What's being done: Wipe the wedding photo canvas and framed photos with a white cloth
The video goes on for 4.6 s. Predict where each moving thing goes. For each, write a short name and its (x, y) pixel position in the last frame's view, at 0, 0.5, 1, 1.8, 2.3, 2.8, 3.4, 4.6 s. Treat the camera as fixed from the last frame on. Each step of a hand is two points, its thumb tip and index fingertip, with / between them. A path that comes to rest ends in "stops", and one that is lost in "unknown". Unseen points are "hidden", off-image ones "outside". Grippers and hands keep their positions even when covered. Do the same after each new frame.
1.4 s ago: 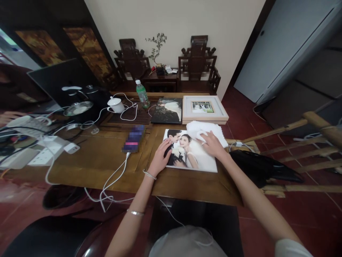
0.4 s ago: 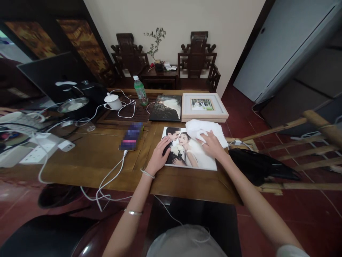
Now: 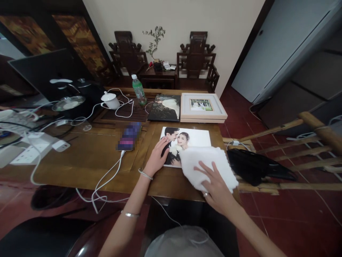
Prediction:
white cloth: (208, 167) (205, 133) (207, 166) (208, 156) (205, 131) (209, 162) (205, 134) (205, 164)
right hand: (209, 188)/(199, 187) (201, 143)/(195, 139) (206, 186)/(197, 185) (205, 174)/(196, 171) (200, 139)/(196, 137) (208, 178)/(198, 175) (201, 143)/(196, 140) (202, 182)/(192, 179)

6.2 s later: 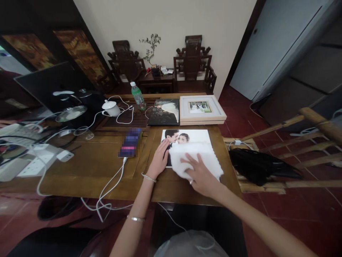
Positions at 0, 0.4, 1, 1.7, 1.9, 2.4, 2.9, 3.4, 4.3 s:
white cloth: (195, 159) (197, 136) (195, 155) (188, 134) (207, 135) (212, 153) (208, 156) (204, 133) (204, 140)
right hand: (194, 176)/(182, 171) (189, 145)/(183, 141) (193, 169)/(184, 166) (178, 136)/(178, 137) (199, 140)/(197, 141) (221, 170)/(203, 169) (211, 176)/(198, 177) (208, 146)/(195, 144) (207, 153)/(195, 150)

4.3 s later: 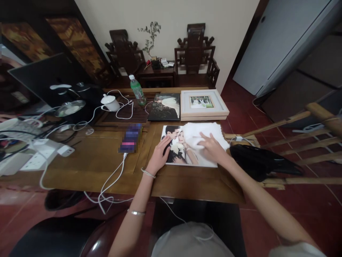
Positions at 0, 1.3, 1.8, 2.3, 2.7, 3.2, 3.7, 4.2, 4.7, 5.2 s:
white cloth: (205, 136) (210, 149) (197, 135) (199, 154) (195, 144) (193, 136) (197, 146) (182, 155) (200, 133) (186, 129)
left hand: (170, 147)/(174, 139) (170, 147)/(174, 139) (170, 147)/(173, 139) (170, 146)/(174, 138) (170, 147)/(174, 138) (170, 147)/(174, 138) (170, 147)/(174, 138) (158, 144)/(162, 132) (171, 147)/(174, 139) (170, 147)/(173, 140)
right hand: (208, 149)/(195, 147) (211, 166)/(198, 164) (198, 148)/(186, 145) (197, 170)/(187, 169) (194, 157)/(182, 155) (190, 150)/(181, 147) (198, 159)/(186, 155) (182, 171)/(172, 173) (195, 146)/(187, 141) (182, 134)/(178, 135)

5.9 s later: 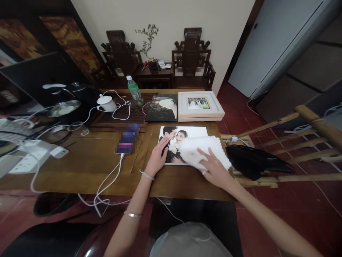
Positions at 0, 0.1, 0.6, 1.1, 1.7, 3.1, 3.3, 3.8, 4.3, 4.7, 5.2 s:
white cloth: (204, 153) (204, 143) (206, 143) (205, 144) (208, 155) (204, 148) (203, 129) (208, 161) (201, 130) (206, 152) (202, 136)
right hand: (204, 168)/(196, 167) (201, 154)/(194, 152) (204, 157)/(196, 154) (203, 155)/(196, 154) (207, 172)/(200, 171) (201, 158)/(196, 157) (197, 134)/(195, 134) (207, 177)/(200, 176) (195, 136)/(192, 136) (203, 166)/(197, 164) (196, 143)/(193, 142)

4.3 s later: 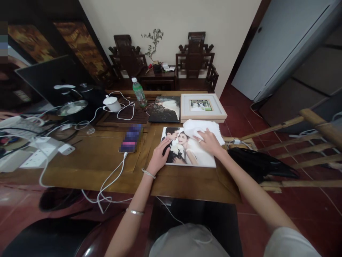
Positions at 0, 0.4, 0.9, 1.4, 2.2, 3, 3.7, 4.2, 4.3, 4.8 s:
white cloth: (203, 131) (207, 154) (203, 137) (207, 156) (207, 147) (205, 142) (203, 135) (207, 145) (205, 138) (208, 154)
right hand: (196, 137)/(194, 137) (204, 167)/(198, 165) (197, 144)/(194, 143) (203, 169)/(197, 167) (198, 155)/(195, 152) (199, 152)/(194, 148) (197, 146)/(192, 141) (199, 153)/(195, 150) (198, 145)/(194, 142) (201, 165)/(196, 161)

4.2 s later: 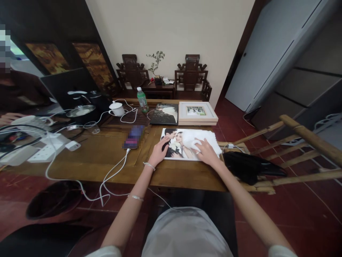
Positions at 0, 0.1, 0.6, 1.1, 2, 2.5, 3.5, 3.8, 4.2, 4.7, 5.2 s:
white cloth: (201, 141) (200, 136) (202, 149) (202, 131) (200, 130) (202, 156) (204, 157) (202, 137) (202, 136) (202, 146) (201, 133)
right hand: (194, 149)/(191, 147) (193, 142)/(190, 140) (196, 159)/(192, 157) (194, 135)/(193, 134) (192, 134)/(190, 133) (197, 166)/(193, 165) (198, 167)/(194, 165) (195, 143)/(193, 141) (195, 142)/(193, 140) (198, 155)/(198, 157) (195, 137)/(195, 139)

